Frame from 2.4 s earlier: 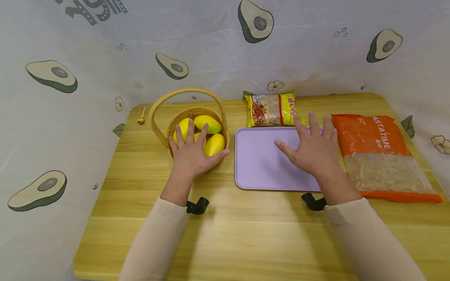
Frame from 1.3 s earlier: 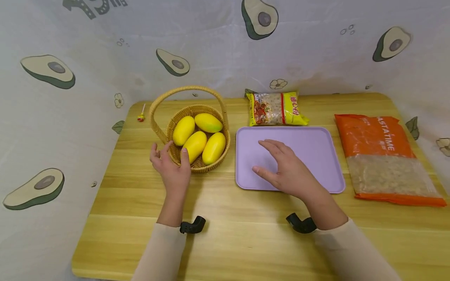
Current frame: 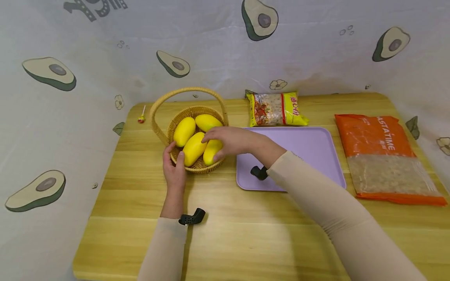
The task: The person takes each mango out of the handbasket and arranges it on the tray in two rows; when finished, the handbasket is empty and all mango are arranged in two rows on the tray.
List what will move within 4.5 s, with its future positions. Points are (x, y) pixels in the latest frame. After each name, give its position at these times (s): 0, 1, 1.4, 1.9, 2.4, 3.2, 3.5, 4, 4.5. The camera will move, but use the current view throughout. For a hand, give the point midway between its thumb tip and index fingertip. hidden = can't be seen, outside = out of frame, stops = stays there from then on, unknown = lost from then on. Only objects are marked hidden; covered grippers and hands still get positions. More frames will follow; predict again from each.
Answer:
yellow mango: (212, 151) (210, 151) (210, 152) (209, 152) (208, 153) (203, 144) (210, 146) (236, 158) (250, 149)

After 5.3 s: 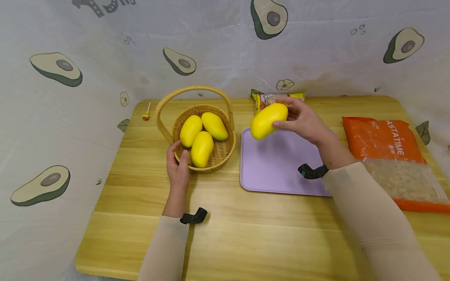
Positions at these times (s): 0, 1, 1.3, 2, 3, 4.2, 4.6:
yellow mango: (269, 121) (251, 131) (251, 132) stops
right hand: (283, 112) (260, 118) (258, 118) (259, 120) (261, 121) (226, 148) (209, 142)

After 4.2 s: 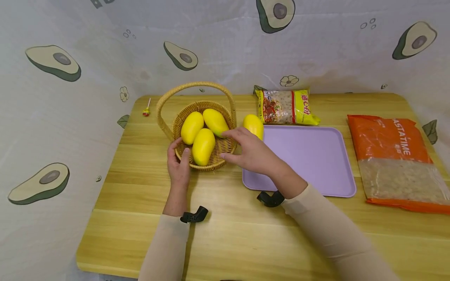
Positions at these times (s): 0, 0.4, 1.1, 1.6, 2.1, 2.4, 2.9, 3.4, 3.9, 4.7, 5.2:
yellow mango: (203, 147) (203, 147) (202, 147) (202, 147) (202, 147) (202, 147) (202, 147) (201, 147) (201, 138) (254, 158) (283, 133)
right hand: (229, 146) (211, 140) (204, 140) (202, 142) (202, 141) (202, 141) (204, 141) (204, 139) (208, 131) (260, 152) (297, 124)

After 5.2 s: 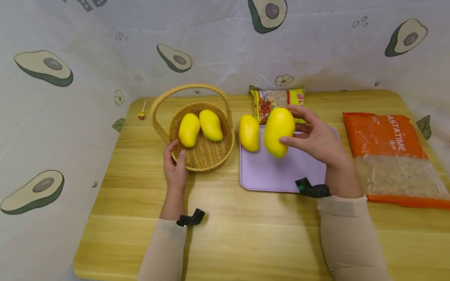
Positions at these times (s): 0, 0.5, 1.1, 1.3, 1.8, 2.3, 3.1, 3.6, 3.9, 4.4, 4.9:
yellow mango: (279, 133) (290, 131) (289, 135) stops
right hand: (292, 123) (303, 120) (302, 125) (304, 125) (305, 126) (306, 126) (305, 126) (309, 122) (298, 124) (253, 156) (207, 146)

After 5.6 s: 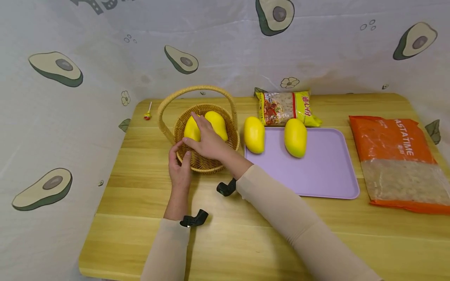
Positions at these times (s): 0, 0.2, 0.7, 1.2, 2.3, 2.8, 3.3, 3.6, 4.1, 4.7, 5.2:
yellow mango: (192, 130) (192, 130) (191, 130) (191, 131) (190, 123) (200, 130) (233, 147) (253, 150) (259, 161) (255, 169) (256, 174)
right hand: (195, 125) (195, 123) (194, 121) (196, 124) (195, 120) (206, 131) (240, 148) (263, 149) (269, 155) (264, 163) (263, 166)

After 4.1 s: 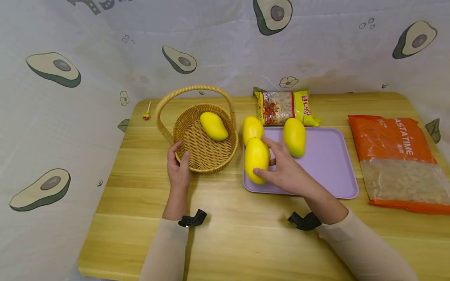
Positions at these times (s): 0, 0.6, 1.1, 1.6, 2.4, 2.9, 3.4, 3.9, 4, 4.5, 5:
yellow mango: (257, 161) (253, 169) stops
right hand: (267, 155) (262, 163) (261, 166) (262, 165) (262, 165) (263, 165) (265, 163) (249, 175) (242, 180) (212, 169) (204, 137)

